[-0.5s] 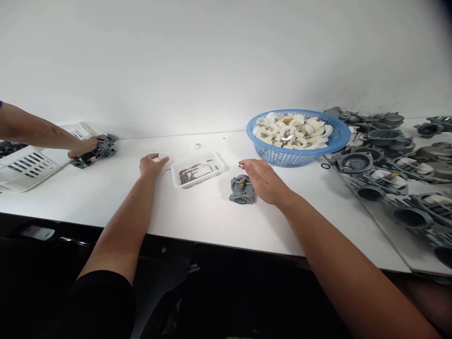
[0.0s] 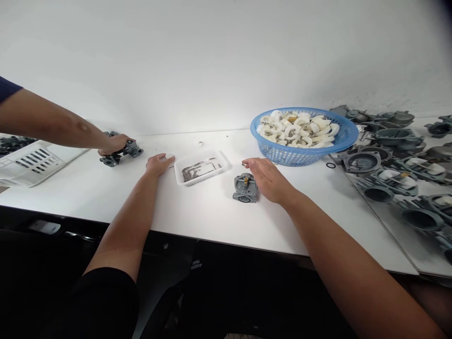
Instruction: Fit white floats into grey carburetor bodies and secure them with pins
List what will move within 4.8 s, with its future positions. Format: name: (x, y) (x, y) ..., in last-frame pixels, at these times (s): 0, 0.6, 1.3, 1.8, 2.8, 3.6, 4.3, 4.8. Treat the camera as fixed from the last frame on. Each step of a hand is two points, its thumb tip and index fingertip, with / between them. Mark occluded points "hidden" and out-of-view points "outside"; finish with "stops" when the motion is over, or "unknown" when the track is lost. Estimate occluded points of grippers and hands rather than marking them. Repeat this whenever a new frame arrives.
white plastic float: hidden hidden hidden hidden hidden hidden (269, 158) (264, 169)
thin metal pin: (172, 167) hidden hidden (167, 175) (171, 174) (169, 187) stops
left hand: (175, 158)/(165, 156) (177, 169)/(174, 165) (178, 181)/(180, 170) (171, 176)/(171, 174) (171, 175)/(170, 178) (169, 174)/(169, 177) (181, 174)/(176, 172) (255, 199)/(244, 176)
right hand: (250, 161)/(242, 171) (251, 160)/(244, 169) (252, 159)/(246, 170) (252, 159)/(245, 169) (267, 154)/(248, 157) (287, 140)/(286, 131) (267, 161)/(274, 157) (267, 167)/(263, 166)

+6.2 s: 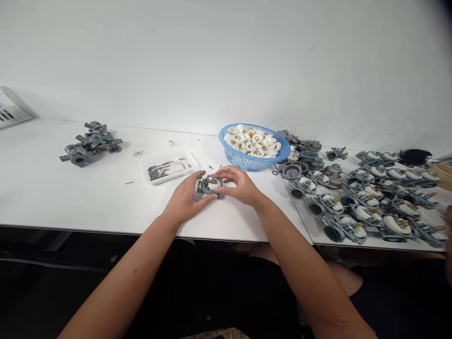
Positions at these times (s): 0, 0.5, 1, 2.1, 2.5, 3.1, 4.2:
white plastic float: (215, 184) (214, 184) (216, 184) (212, 184) (208, 180) (208, 177) (207, 176)
left hand: (216, 196)/(204, 172) (217, 193)/(208, 174) (220, 195)/(211, 178) (216, 191)/(213, 177) (213, 191)/(208, 177) (207, 184)/(205, 173) (209, 184)/(204, 173)

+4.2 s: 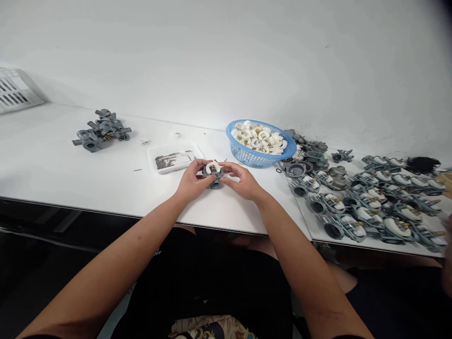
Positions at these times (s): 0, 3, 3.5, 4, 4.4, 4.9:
left hand: (215, 176)/(210, 165) (222, 182)/(218, 165) (225, 176)/(220, 163) (225, 170)/(217, 158) (223, 168)/(220, 156) (229, 168)/(223, 158)

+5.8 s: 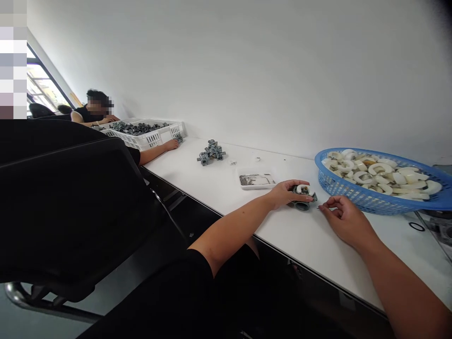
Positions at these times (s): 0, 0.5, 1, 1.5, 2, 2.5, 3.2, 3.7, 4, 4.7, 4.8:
thin metal pin: (319, 207) (312, 214) (318, 207) (321, 201) (321, 199) (319, 199) (315, 199) stops
right hand: (317, 206)/(325, 205) (310, 213)/(317, 211) (317, 207)/(326, 206) (325, 202)/(335, 202) (325, 200)/(337, 198) (320, 200)/(330, 197) (318, 201)/(328, 201) (317, 201)/(323, 202) (317, 200)/(322, 196) (317, 201)/(324, 199) (317, 201)/(324, 199)

